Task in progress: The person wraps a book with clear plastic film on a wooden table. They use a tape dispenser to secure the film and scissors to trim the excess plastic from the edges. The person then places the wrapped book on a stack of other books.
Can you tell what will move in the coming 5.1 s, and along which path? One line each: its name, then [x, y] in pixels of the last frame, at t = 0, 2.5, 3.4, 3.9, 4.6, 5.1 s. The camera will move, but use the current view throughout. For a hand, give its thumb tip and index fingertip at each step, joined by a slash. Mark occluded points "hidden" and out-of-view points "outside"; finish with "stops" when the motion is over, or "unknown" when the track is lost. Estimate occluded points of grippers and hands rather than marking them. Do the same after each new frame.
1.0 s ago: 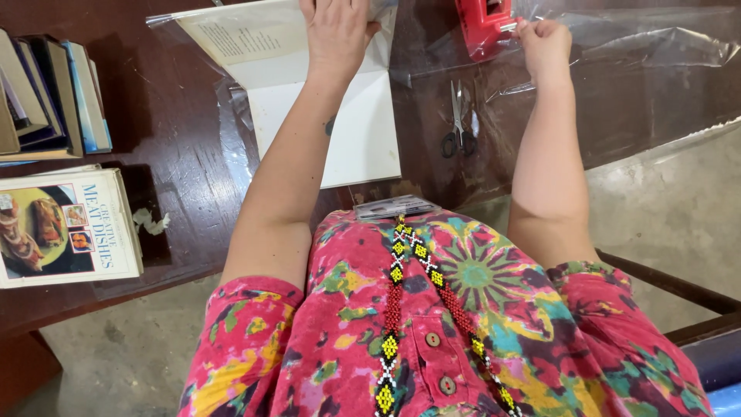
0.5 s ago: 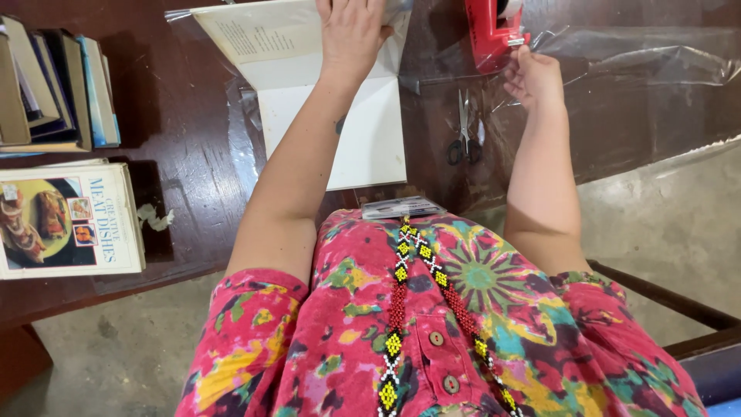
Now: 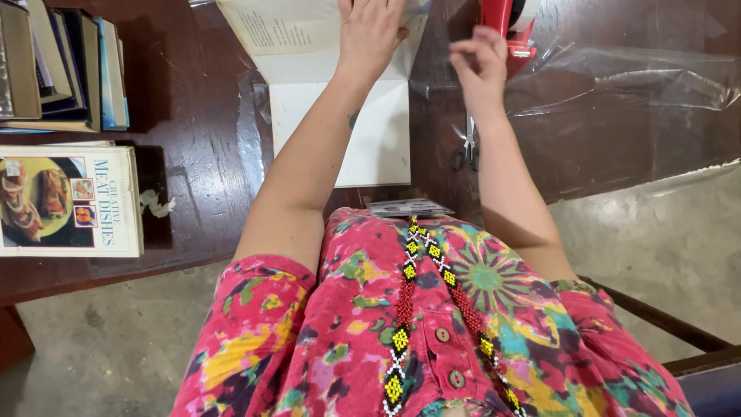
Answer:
plastic-covered Classic Chicken and Poultry cookbook: hidden [320, 84] [326, 74] [328, 75] [321, 75] [300, 85]
red tape dispenser: [507, 25] [488, 21] [494, 40] stops
right hand: [454, 57]/[457, 49] [479, 29]/[495, 11] unknown

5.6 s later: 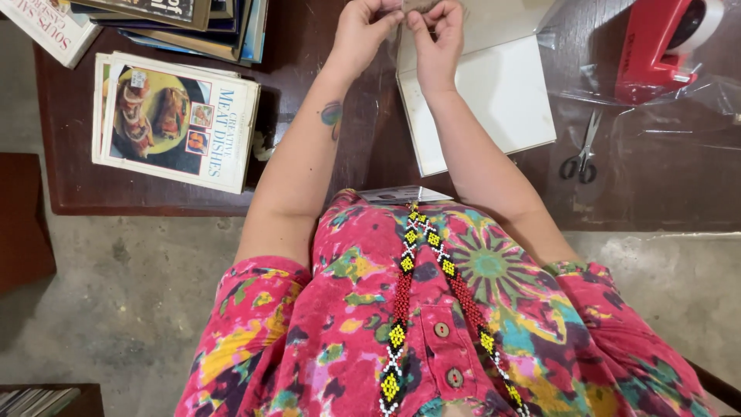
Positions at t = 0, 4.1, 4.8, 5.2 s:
plastic-covered Classic Chicken and Poultry cookbook: [472, 58] [473, 71] [440, 75] [460, 71]
left hand: [400, 14]/[404, 8] [398, 70]/[400, 49] [413, 34]/[413, 31] [412, 36]/[412, 34]
right hand: [413, 13]/[432, 16] [404, 18]/[414, 16] [410, 14]/[435, 15] [518, 11]/outside

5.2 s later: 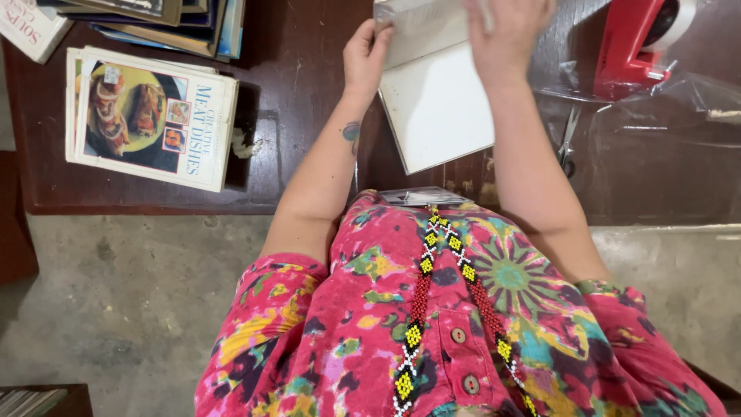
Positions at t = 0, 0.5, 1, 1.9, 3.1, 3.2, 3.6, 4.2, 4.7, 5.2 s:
plastic-covered Classic Chicken and Poultry cookbook: [440, 67] [458, 51] [453, 55] [450, 58] [435, 77] [441, 87] [464, 101] [466, 115] [460, 98] [355, 44]
left hand: [392, 32]/[391, 29] [383, 20]/[380, 9] [377, 20]/[372, 6] [377, 20]/[375, 12] [400, 31]/[397, 30] [402, 39]/[401, 36] [396, 138]/[421, 136] [424, 83]/[406, 85] [443, 89]/[436, 57] [344, 48]/[343, 30]
right hand: [496, 7]/outside [667, 69]/[658, 72] [669, 66]/[665, 72] [595, 106]/[594, 116] unknown

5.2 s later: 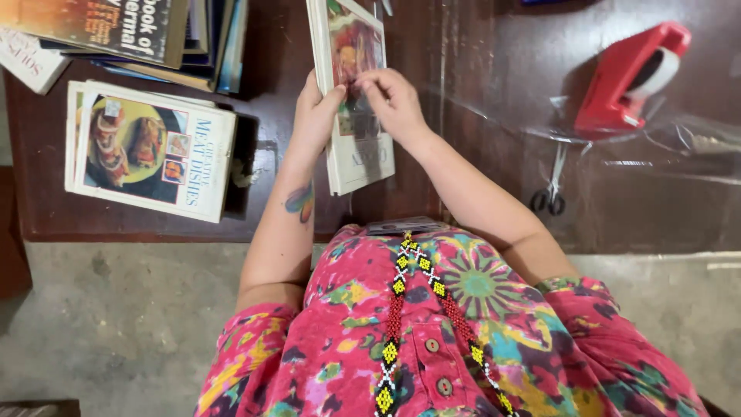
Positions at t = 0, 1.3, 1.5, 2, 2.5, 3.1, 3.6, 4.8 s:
plastic-covered Classic Chicken and Poultry cookbook: [353, 87] [337, 34] [364, 70] [407, 122] [429, 130] [438, 130] [439, 140] [389, 139]
white-handled scissors: hidden [433, 62] [455, 67] [497, 86] [518, 94] [539, 91] [562, 114] [581, 117]
left hand: [342, 90]/[341, 73] [321, 107]/[299, 75] [339, 155]/[344, 113] [375, 191]/[394, 169] [397, 201]/[417, 185] [378, 196]/[404, 176] [357, 206]/[375, 172] [322, 189]/[317, 172]
right hand: [363, 91]/[359, 89] [433, 75]/[440, 74] [446, 77]/[457, 81] [489, 92]/[498, 101] [517, 105]/[529, 115] [531, 104]/[546, 113] [553, 131]/[572, 129] [561, 139]/[575, 130]

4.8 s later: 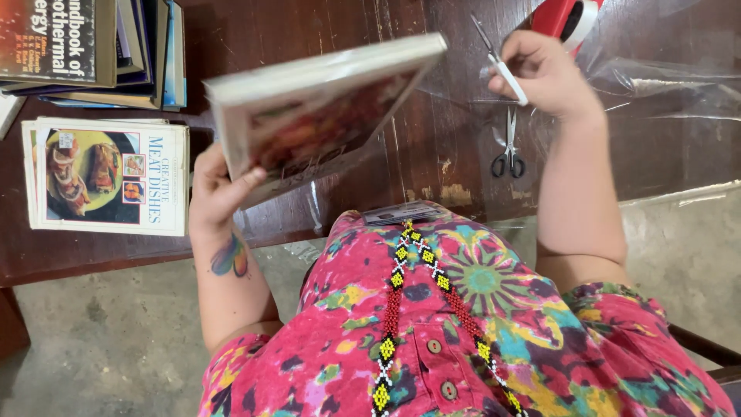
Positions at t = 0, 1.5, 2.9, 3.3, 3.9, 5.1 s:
plastic-covered Classic Chicken and Poultry cookbook: [322, 118] [384, 66] hidden hidden [429, 160] outside
white-handled scissors: [499, 64] [384, 168] [460, 172] [455, 147] [451, 136] [691, 390]
left hand: [263, 177]/[256, 161] [380, 85]/[388, 75] unknown
right hand: [486, 89]/[497, 78] [399, 189]/[392, 173] [471, 192]/[479, 181] [451, 161]/[465, 156] [451, 152]/[480, 136] [688, 404]/[674, 381]

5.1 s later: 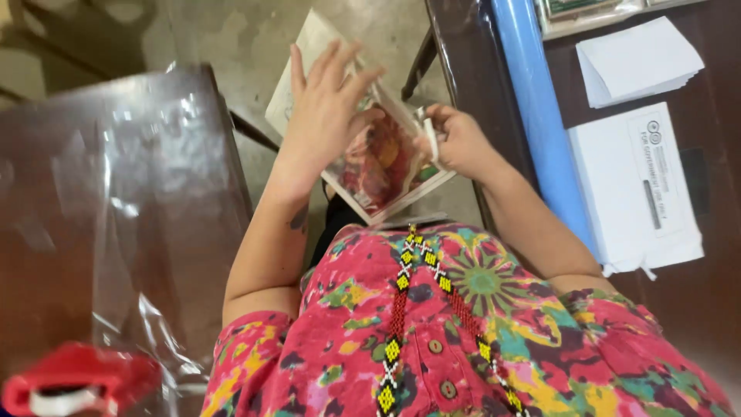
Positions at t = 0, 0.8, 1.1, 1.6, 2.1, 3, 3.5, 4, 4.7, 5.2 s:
plastic-covered Classic Chicken and Poultry cookbook: [365, 127] [418, 331] [427, 381] [424, 385] [426, 384] [431, 341] [441, 337] [441, 337] hidden hidden
white-handled scissors: [428, 130] [479, 286] [465, 316] [461, 324] [476, 341] [508, 352] [580, 222] outside outside outside
left hand: [378, 114]/[378, 78] [474, 409]/[453, 398] outside [491, 414]/outside [475, 406]/[467, 402] [461, 372]/[440, 384] [542, 281]/[507, 303] outside outside outside
right hand: [416, 140]/[417, 119] [482, 306]/[475, 297] [466, 332]/[459, 326] [472, 335]/[457, 324] [490, 347]/[466, 340] [523, 339]/[499, 345] [594, 233]/[574, 225] outside outside outside

